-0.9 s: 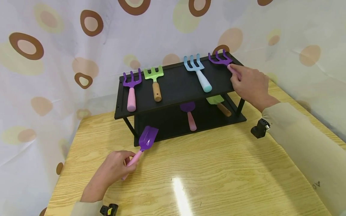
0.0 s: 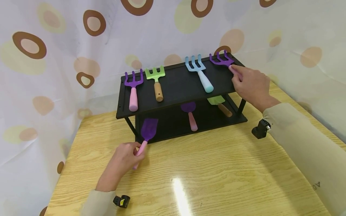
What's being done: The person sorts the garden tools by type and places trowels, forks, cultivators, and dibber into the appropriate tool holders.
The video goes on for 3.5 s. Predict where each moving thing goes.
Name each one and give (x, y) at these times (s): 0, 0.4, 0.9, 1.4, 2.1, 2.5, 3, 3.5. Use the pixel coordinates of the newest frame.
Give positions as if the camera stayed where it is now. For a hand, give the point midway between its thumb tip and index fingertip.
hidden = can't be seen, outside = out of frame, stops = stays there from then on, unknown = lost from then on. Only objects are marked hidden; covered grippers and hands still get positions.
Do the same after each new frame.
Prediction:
purple trowel with pink handle: (145, 142) (150, 140) (154, 136) (154, 135) (154, 135) (154, 134) (155, 130) (154, 124)
left hand: (148, 149) (156, 147) (161, 144) (160, 143) (156, 157) (162, 159) (163, 154) (162, 150)

